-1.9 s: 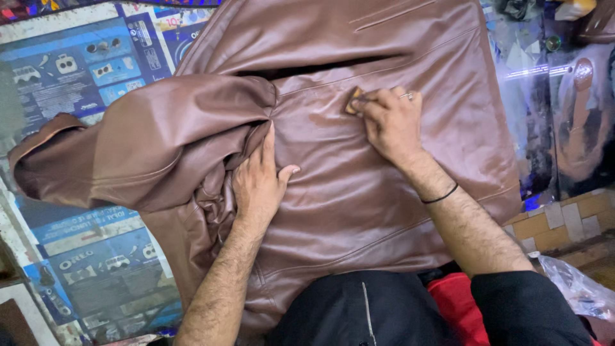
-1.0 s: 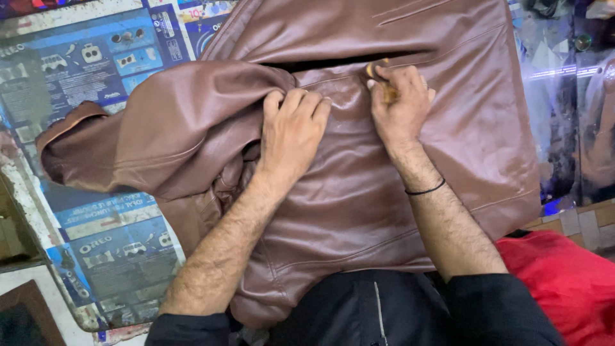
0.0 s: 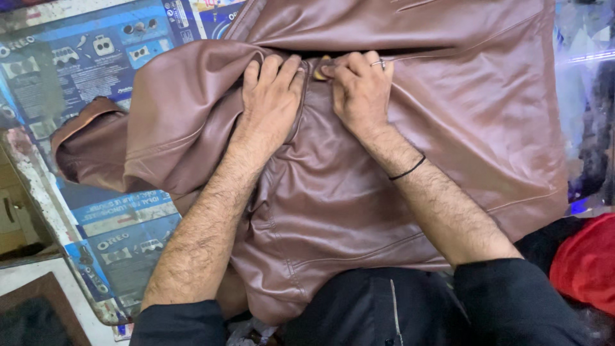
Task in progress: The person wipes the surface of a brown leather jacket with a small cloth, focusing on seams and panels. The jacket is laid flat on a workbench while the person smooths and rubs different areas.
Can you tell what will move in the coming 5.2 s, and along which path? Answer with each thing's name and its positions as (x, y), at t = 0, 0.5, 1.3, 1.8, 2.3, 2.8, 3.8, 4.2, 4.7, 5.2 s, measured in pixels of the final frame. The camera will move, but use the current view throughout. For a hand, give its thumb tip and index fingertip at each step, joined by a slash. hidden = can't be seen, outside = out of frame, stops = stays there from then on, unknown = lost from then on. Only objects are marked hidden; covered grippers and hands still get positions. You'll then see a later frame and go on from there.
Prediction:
yellow sponge stained brown: (324, 70) (339, 105) (336, 79) (380, 88) (306, 95) (303, 96) (331, 99) (307, 81) (381, 84) (384, 56)
brown leather jacket: (346, 135) (345, 131) (344, 128) (342, 129) (340, 133) (337, 135) (333, 133) (333, 131) (329, 130) (334, 128)
left hand: (296, 92)/(300, 67) (294, 92)/(299, 69) (294, 92)/(302, 66) (293, 102)/(301, 54) (284, 105)/(297, 60) (281, 107)/(295, 63) (283, 106)/(293, 63) (280, 107)/(291, 62) (277, 111)/(288, 65) (308, 166)/(287, 138)
right hand: (338, 76)/(330, 76) (355, 105)/(338, 110) (350, 92)/(339, 85) (377, 100)/(381, 74) (324, 103)/(315, 97) (315, 106)/(306, 100) (336, 108)/(327, 103) (322, 94)/(307, 86) (389, 104)/(383, 88) (390, 67)/(379, 60)

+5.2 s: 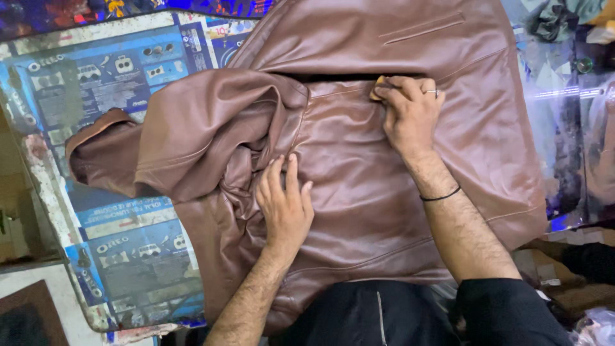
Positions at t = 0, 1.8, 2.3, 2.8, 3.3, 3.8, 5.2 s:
yellow sponge stained brown: (381, 89) outside outside (536, 221) (509, 214) (419, 200) (365, 155)
brown leather jacket: (334, 149) (334, 149) (334, 149) (334, 149) (332, 166) (324, 165) (324, 165)
left hand: (310, 182)/(293, 153) (241, 186)/(231, 153) (244, 188)/(230, 149) (253, 189)/(241, 152) (267, 218)/(248, 158) (291, 204)/(272, 158) (287, 212)/(259, 159)
right hand: (386, 99)/(376, 92) outside (610, 214)/(610, 206) (548, 226)/(559, 218) (527, 216)/(512, 198) (428, 204)/(438, 187) (370, 168)/(362, 162)

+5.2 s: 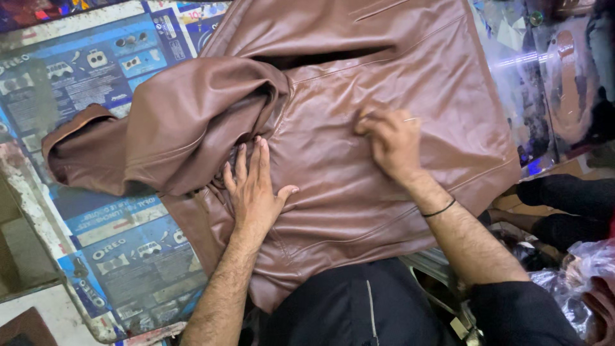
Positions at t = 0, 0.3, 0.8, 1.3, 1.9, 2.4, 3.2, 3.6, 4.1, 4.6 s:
yellow sponge stained brown: (365, 121) (326, 129) (297, 132) (343, 139) (326, 121) (318, 117) (276, 146) (293, 136) (279, 148) (279, 151)
left hand: (296, 191)/(261, 140) (295, 191)/(261, 142) (297, 193)/(261, 142) (297, 194)/(262, 142) (295, 192)/(260, 142) (277, 180)/(254, 140) (276, 183)/(253, 145) (267, 182)/(252, 148) (269, 185)/(252, 151) (272, 187)/(252, 159)
right hand: (372, 133)/(363, 129) (344, 125)/(335, 124) (317, 134)/(303, 132) (354, 146)/(340, 144) (326, 135)/(319, 137) (317, 136)/(310, 132) (279, 157)/(275, 149) (293, 149)/(289, 140) (283, 162)/(277, 153) (287, 162)/(283, 152)

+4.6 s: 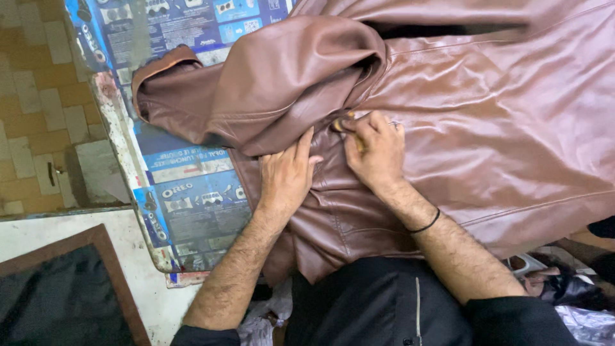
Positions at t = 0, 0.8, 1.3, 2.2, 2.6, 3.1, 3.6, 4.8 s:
yellow sponge stained brown: (341, 124) (327, 131) (357, 136) (363, 151) (338, 151) (317, 157) (353, 148) (399, 141)
left hand: (322, 160)/(311, 126) (316, 184)/(307, 157) (319, 171)/(313, 138) (321, 180)/(307, 131) (319, 181)/(306, 133) (321, 181)/(304, 131) (320, 183)/(304, 131) (327, 182)/(313, 132)
right hand: (347, 138)/(346, 127) (332, 148)/(324, 136) (362, 152)/(351, 142) (378, 156)/(360, 150) (351, 169)/(335, 162) (334, 167)/(320, 160) (382, 149)/(365, 143) (426, 149)/(408, 142)

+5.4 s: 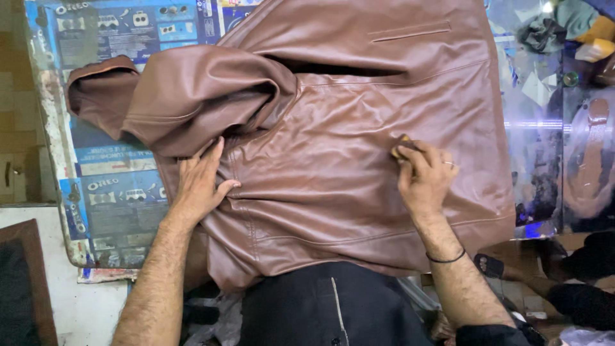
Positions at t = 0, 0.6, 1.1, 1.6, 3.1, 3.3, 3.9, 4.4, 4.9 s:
yellow sponge stained brown: (403, 148) (395, 107) outside (602, 154) (602, 154) (602, 154) (602, 154) (602, 154) outside
brown leather jacket: (317, 139) (317, 139) (317, 139) (323, 127) (338, 89) (334, 85) (339, 110) (321, 112) (321, 112)
left hand: (239, 187)/(220, 140) (246, 184)/(227, 137) (252, 176)/(238, 132) (262, 148)/(244, 119) (231, 37)/(220, 22) (235, 51)/(219, 30) (263, 174)/(220, 135) (253, 181)/(217, 144) (258, 166)/(238, 145)
right hand: (403, 162)/(396, 153) (398, 112)/(389, 104) (580, 153)/outside (551, 7)/outside unknown

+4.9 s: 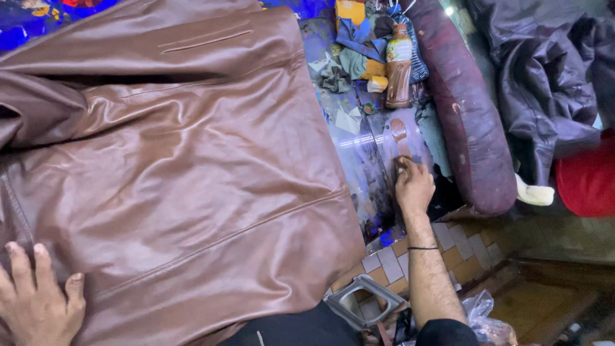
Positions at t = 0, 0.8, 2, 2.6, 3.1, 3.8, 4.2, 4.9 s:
yellow sponge stained brown: (403, 165) (402, 184) (270, 244) (94, 239) (38, 207) (80, 175) (23, 252) (40, 186)
brown leather jacket: (144, 178) (144, 178) (119, 210) (129, 204) stops
left hand: (81, 272)/(41, 254) (82, 268)/(41, 244) (76, 284)/(26, 244) (92, 283)/(53, 238) (89, 280)/(48, 236) (85, 280)/(45, 237) (86, 285)/(48, 237) (84, 291)/(44, 239)
right hand: (405, 169)/(410, 158) (415, 181)/(409, 176) (328, 232)/(325, 222) (191, 239)/(175, 231) (164, 198)/(152, 192) (185, 190)/(175, 182) (167, 237)/(157, 234) (153, 211)/(139, 208)

